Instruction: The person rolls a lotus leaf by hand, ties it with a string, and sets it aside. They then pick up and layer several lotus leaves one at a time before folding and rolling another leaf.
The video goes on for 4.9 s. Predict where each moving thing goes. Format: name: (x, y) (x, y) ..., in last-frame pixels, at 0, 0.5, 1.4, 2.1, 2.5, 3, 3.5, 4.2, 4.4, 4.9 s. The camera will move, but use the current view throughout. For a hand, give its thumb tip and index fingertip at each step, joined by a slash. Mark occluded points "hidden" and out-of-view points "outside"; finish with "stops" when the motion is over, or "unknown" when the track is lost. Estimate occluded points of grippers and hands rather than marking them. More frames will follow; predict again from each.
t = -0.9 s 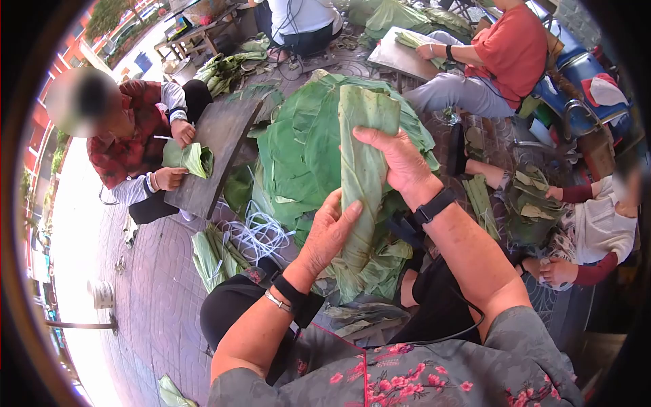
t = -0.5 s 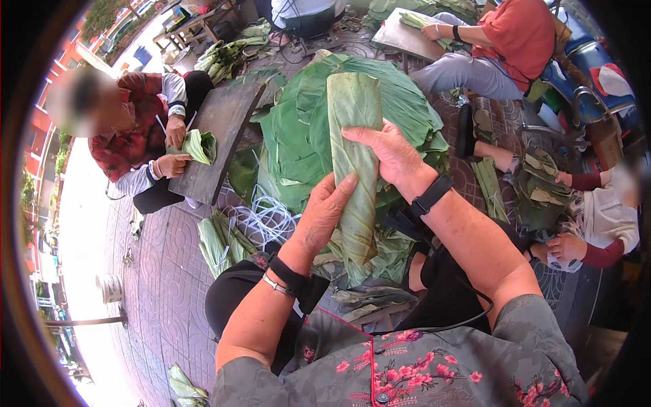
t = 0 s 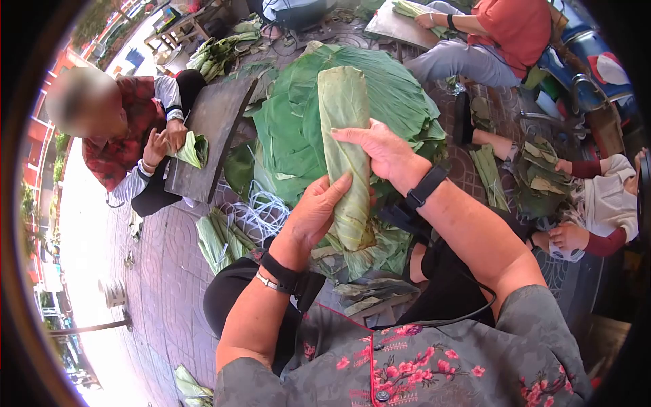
rolled pale green lotus leaf bundle: (347, 158) (303, 169) (262, 165) (297, 179) (340, 176) (357, 189) (320, 172) (298, 175) (302, 184) (327, 124)
large green lotus leaf: (315, 112) (315, 112) (351, 103) (353, 125) (377, 166) (337, 161) (372, 153) (346, 120) (348, 123) (365, 120)
left hand: (345, 170)/(363, 174) (299, 158)/(311, 157) (242, 154)/(266, 153) (290, 159)/(303, 161) (335, 189)/(345, 182) (347, 212)/(356, 200) (314, 159)/(324, 166) (288, 163)/(295, 165) (296, 168)/(302, 170) (318, 127)/(316, 125)
right hand: (335, 130)/(334, 123) (308, 164)/(313, 150) (331, 163)/(329, 151) (338, 217)/(326, 217) (356, 125)/(346, 120) (346, 190)/(335, 173) (379, 209)/(376, 206) (396, 126)/(400, 121) (398, 149)/(411, 153) (413, 136)/(410, 149)

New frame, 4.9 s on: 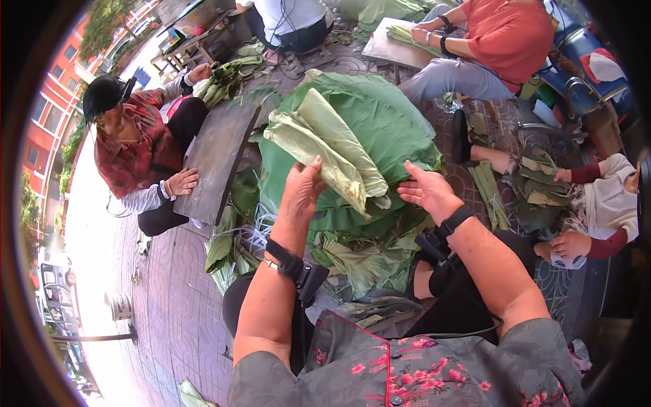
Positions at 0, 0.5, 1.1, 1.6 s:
rolled pale green lotus leaf bundle: (325, 153) (337, 143) (324, 161) (335, 163)
large green lotus leaf: (361, 148) (371, 140) (330, 139) (332, 138)
left hand: (317, 157)/(316, 154) (320, 153)/(315, 140) (306, 156)/(313, 149) (317, 161)/(314, 149)
right hand: (407, 160)/(405, 173) (407, 163)/(410, 166) (354, 193)/(355, 185) (358, 166)/(371, 128)

